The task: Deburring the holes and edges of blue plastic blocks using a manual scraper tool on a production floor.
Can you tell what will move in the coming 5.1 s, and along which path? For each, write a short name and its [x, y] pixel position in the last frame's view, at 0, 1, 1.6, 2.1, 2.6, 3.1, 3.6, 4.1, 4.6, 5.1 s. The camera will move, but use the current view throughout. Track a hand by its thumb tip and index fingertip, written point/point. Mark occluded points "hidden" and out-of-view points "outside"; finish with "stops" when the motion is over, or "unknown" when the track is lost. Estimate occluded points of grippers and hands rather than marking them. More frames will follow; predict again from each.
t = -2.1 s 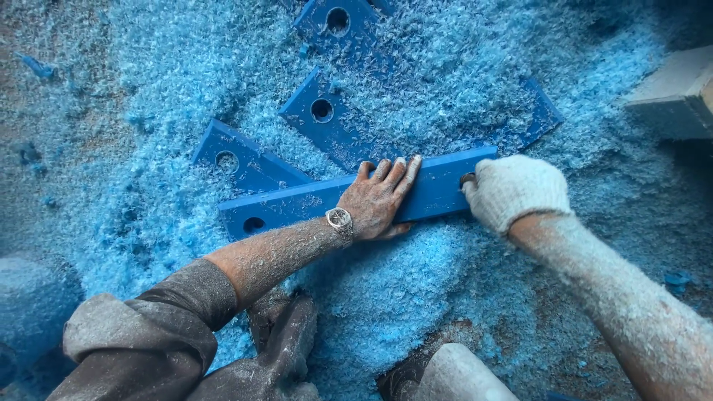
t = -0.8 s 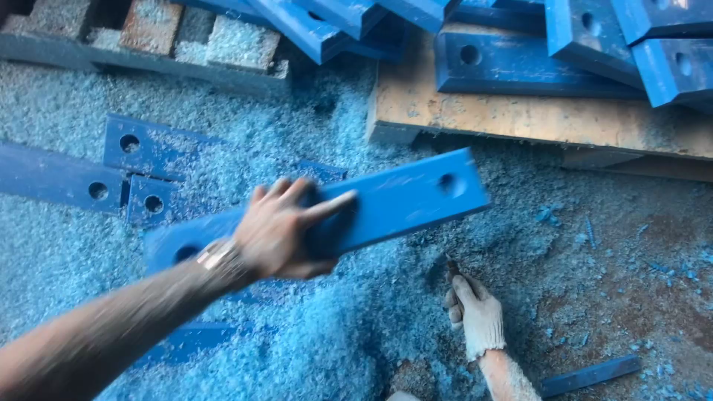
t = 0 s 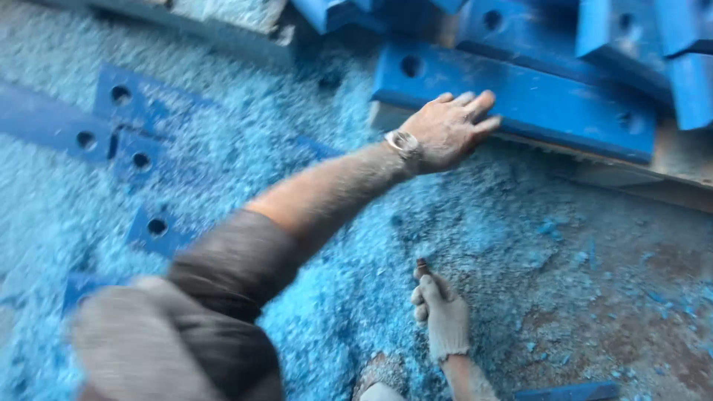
wooden-handled deburring scraper: [423, 270] [360, 266] [396, 245] [448, 212] [423, 215] [360, 205] [355, 187] [367, 211] [332, 209] [348, 185]
blue plastic block with two holes: [515, 102] hidden hidden [381, 89] stops
blue plastic block with two holes: [173, 239] [241, 255] [134, 315] outside [226, 207] [214, 220] [212, 218] [206, 221] [209, 222] [213, 221]
left hand: [470, 141]/[483, 117] [212, 228]/[182, 211] [212, 253]/[203, 241] outside [158, 217]/[119, 206] [265, 245]/[239, 183] [264, 243]/[240, 184] [262, 246]/[238, 185] [255, 243]/[239, 189] [261, 245]/[241, 185]
right hand: [427, 279]/[419, 274] [367, 278]/[365, 269] [403, 258]/[398, 247] [450, 227]/[448, 214] [423, 234]/[426, 218] [360, 208]/[376, 206] [358, 192]/[377, 186] [365, 218]/[390, 223] [341, 214]/[356, 214] [346, 183]/[374, 185]

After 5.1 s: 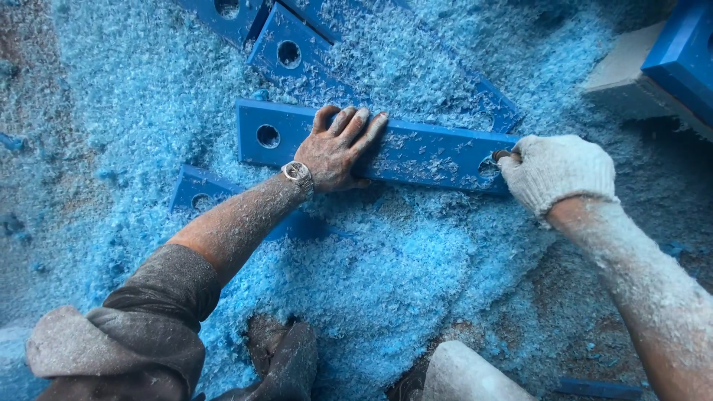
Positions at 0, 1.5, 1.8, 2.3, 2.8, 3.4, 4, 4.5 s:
wooden-handled deburring scraper: [504, 156] [527, 197] [543, 215] [539, 213] [532, 214] [535, 205] [474, 177] [457, 155]
blue plastic block with two holes: [379, 147] [381, 157] [380, 196] [367, 212] [354, 197] [375, 178] [338, 215] [342, 211]
left hand: [365, 183]/[384, 115] [371, 191]/[376, 123] [366, 193]/[374, 200] [356, 216]/[361, 214] [379, 230]/[378, 162] [367, 193]/[361, 189] [386, 234]/[391, 155] [386, 235]/[393, 157]
right hand: [508, 154]/[532, 166] [531, 206]/[543, 201] [556, 232]/[557, 219] [551, 233]/[551, 219] [539, 232]/[544, 219] [547, 224]/[547, 208] [482, 186]/[493, 177] [468, 161]/[486, 157]

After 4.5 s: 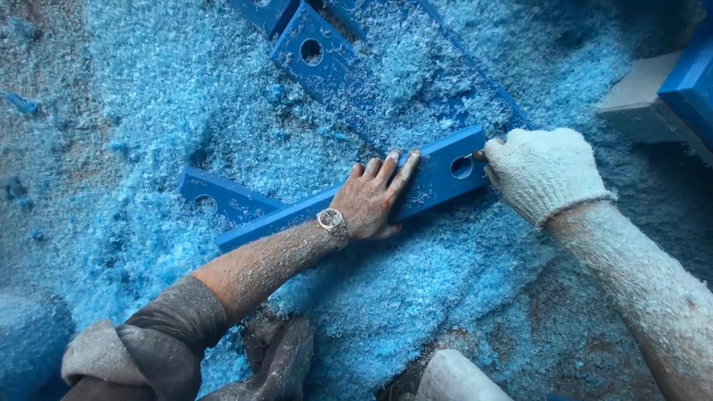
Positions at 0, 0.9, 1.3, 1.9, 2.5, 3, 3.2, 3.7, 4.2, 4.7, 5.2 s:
wooden-handled deburring scraper: [480, 156] [455, 180] [475, 153] [474, 171] [539, 216] [533, 232] [526, 237] [501, 239] [499, 247] stops
blue plastic block with two holes: [356, 203] [356, 201] [358, 202] [354, 196] [322, 248] outside outside outside hidden hidden hidden
blue plastic block with two holes: [429, 58] [429, 58] [429, 58] [429, 58] [429, 58] [429, 58] [429, 58] [429, 58] [429, 58] [445, 42] [433, 172]
left hand: [397, 231]/[413, 153] [395, 224]/[415, 152] [400, 227]/[418, 151] [397, 221]/[407, 144] [321, 208]/[335, 211] outside outside [488, 48]/[484, 9] [369, 91]/[382, 30] [344, 27]/outside [333, 199]/[331, 195]
right hand: [491, 163]/[510, 161] [470, 191]/[476, 192] [478, 155]/[502, 162] [490, 180]/[488, 181] [554, 223]/[540, 222] [548, 242]/[535, 241] [538, 245]/[527, 244] [514, 252]/[502, 248] [512, 258]/[501, 254] stops

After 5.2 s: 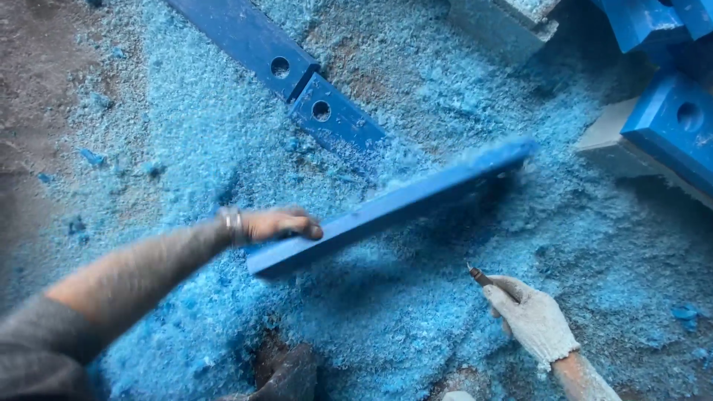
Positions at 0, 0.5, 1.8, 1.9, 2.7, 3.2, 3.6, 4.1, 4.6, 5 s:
wooden-handled deburring scraper: [481, 278] [484, 288] [489, 236] [491, 238] [461, 244] [496, 239] [529, 248] [526, 253] [534, 235] [487, 240]
blue plastic block with two holes: [390, 208] [374, 259] [355, 252] [354, 252] [355, 247] [359, 246] [367, 262] [295, 233] [319, 220] [333, 243]
left hand: [314, 231]/[318, 226] [313, 307]/[336, 241] [387, 282]/[392, 217] [388, 281]/[393, 217] [383, 277]/[390, 223] [389, 278]/[397, 215] [383, 265]/[384, 220] [275, 190]/[308, 186] [388, 260]/[379, 198] [382, 256]/[389, 188]
right hand: [490, 293]/[486, 284] [496, 303]/[494, 289] [494, 245]/[511, 248] [494, 248]/[512, 252] [465, 252]/[478, 255] [496, 243]/[514, 255] [540, 258]/[541, 249] [538, 265]/[536, 257] [545, 253]/[544, 241] [492, 254]/[492, 237]

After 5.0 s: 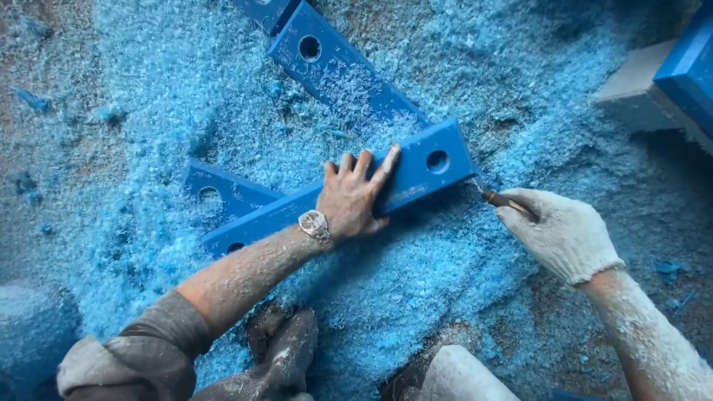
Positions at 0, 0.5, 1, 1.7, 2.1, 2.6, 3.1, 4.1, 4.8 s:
wooden-handled deburring scraper: [498, 200] [456, 174] [468, 177] [433, 180] [464, 168] [463, 205] [477, 228] [485, 251] [484, 251]
blue plastic block with two holes: [340, 200] [336, 206] [335, 207] [339, 206] [337, 207] [344, 204] [333, 210] outside hidden
left hand: [383, 217]/[395, 144] [386, 225]/[398, 158] [384, 224]/[398, 159] [385, 226]/[401, 159] [392, 227]/[402, 159] [392, 213]/[404, 162] [329, 253]/[325, 183] outside [442, 137]/[441, 120]
right hand: [503, 214]/[503, 197] [466, 184]/[477, 178] [475, 186]/[489, 187] [449, 183]/[454, 184] [469, 169]/[492, 181] [478, 208]/[478, 210] [494, 232]/[486, 232] [499, 255]/[486, 260] [496, 262]/[484, 257]

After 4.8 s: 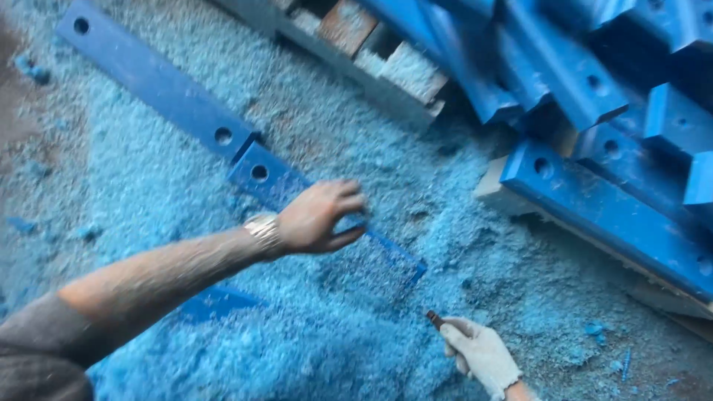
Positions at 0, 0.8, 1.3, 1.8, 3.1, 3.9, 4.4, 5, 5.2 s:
wooden-handled deburring scraper: [437, 321] [425, 314] [442, 299] [450, 282] [401, 253] [385, 247] [409, 262] [460, 257] [447, 255]
blue plastic block with two holes: [223, 303] [276, 308] [263, 270] [293, 272] [288, 275] [291, 274] [288, 276] [237, 291] [258, 296]
left hand: [365, 227]/[361, 215] [276, 341]/[288, 279] [265, 263]/[284, 259] [310, 296]/[299, 235] [318, 298]/[307, 238] [316, 297]/[307, 239] [319, 299]/[301, 238] [272, 326]/[290, 319] [320, 324]/[320, 288]
right hand: [447, 331]/[439, 326] [435, 327]/[432, 314] [451, 311]/[448, 302] [456, 300]/[458, 283] [407, 261]/[415, 253] [384, 251]/[408, 257] [416, 274]/[420, 260] [470, 274]/[470, 258] [460, 275]/[461, 259]

